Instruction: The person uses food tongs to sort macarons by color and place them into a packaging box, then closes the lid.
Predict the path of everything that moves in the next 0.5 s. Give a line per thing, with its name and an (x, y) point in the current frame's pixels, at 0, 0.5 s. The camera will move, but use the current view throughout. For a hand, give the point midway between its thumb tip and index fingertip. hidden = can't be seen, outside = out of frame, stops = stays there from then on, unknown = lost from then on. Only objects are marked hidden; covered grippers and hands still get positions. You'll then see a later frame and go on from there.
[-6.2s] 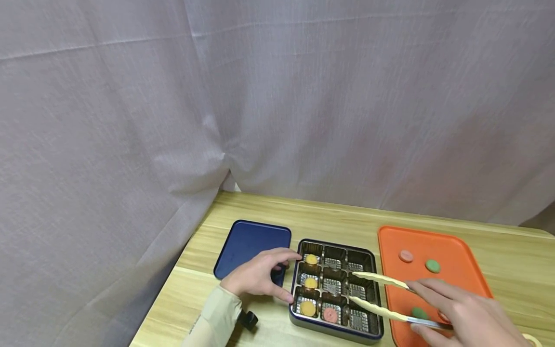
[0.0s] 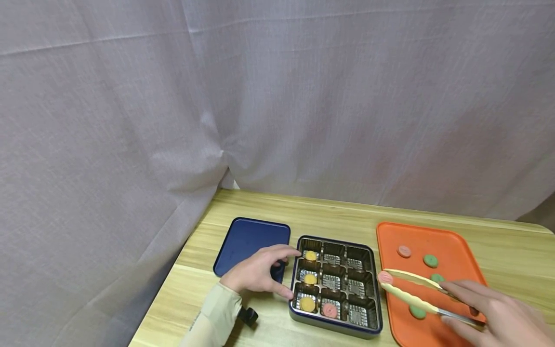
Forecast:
yellow-tipped food tongs: (441, 301) (411, 294)
pink macaron: (385, 278) (357, 276)
right hand: (444, 299) (414, 293)

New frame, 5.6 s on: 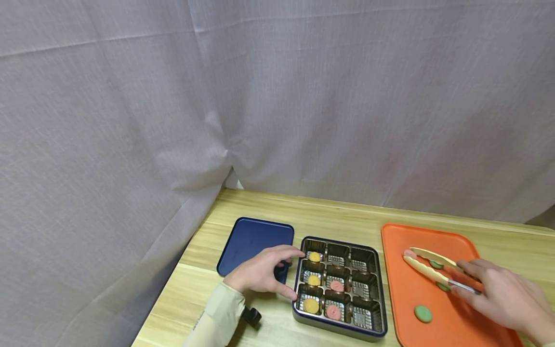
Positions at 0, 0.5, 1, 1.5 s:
yellow-tipped food tongs: (454, 274) (451, 271) (437, 268) (425, 269)
pink macaron: (409, 254) (405, 251) (392, 249) (377, 250)
right hand: (458, 272) (454, 272) (444, 269) (431, 269)

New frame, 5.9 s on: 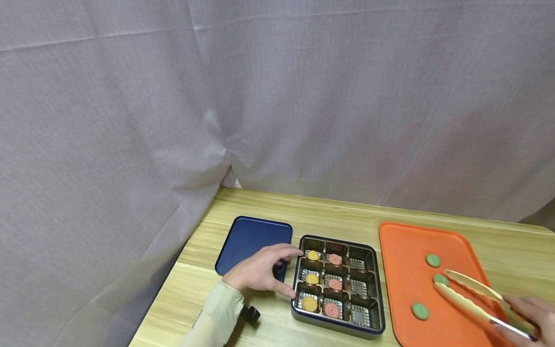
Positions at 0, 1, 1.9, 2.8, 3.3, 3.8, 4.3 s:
yellow-tipped food tongs: (496, 309) (494, 314) (491, 314) (460, 310) (442, 313) (431, 323) (425, 330)
green macaron: (441, 280) (440, 281) (438, 281) (405, 280) (385, 286) (372, 298) (366, 309)
right hand: (504, 306) (499, 308) (498, 309) (464, 305) (444, 311) (431, 323) (428, 331)

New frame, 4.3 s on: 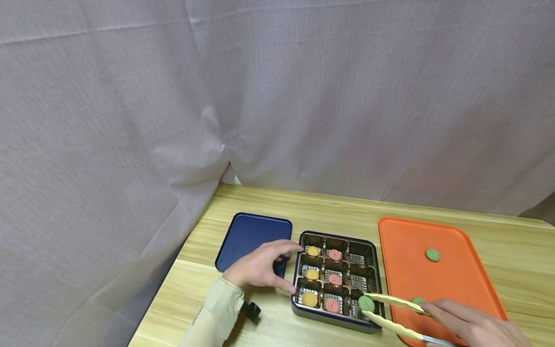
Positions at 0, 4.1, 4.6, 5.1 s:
yellow-tipped food tongs: (425, 324) (476, 321) (458, 308) (440, 300)
green macaron: (419, 303) (415, 291) (399, 280) (384, 277)
right hand: (428, 325) (478, 315) (462, 304) (443, 299)

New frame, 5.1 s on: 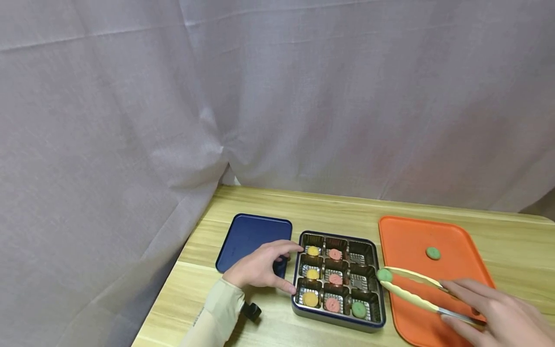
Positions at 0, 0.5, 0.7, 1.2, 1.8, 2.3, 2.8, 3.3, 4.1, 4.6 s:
yellow-tipped food tongs: (441, 299) (425, 293) (421, 291) (416, 290) (428, 290) (458, 282) (481, 280) (485, 279) (480, 280) (477, 280)
green macaron: (384, 276) (370, 274) (366, 274) (361, 276) (358, 282) stops
right hand: (444, 297) (426, 295) (424, 294) (420, 293) (430, 290) (460, 281) (484, 278) (491, 276) (484, 275) (482, 278)

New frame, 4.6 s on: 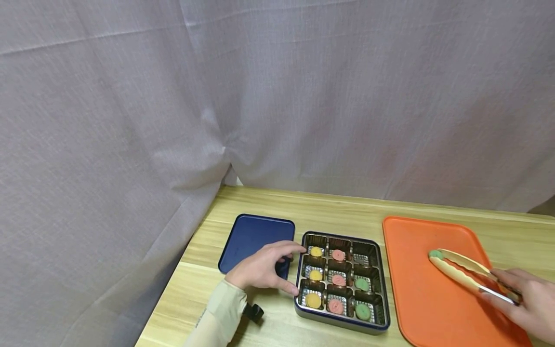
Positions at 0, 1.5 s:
yellow-tipped food tongs: (485, 281) (437, 273)
green macaron: (434, 254) (385, 249)
right hand: (489, 280) (441, 273)

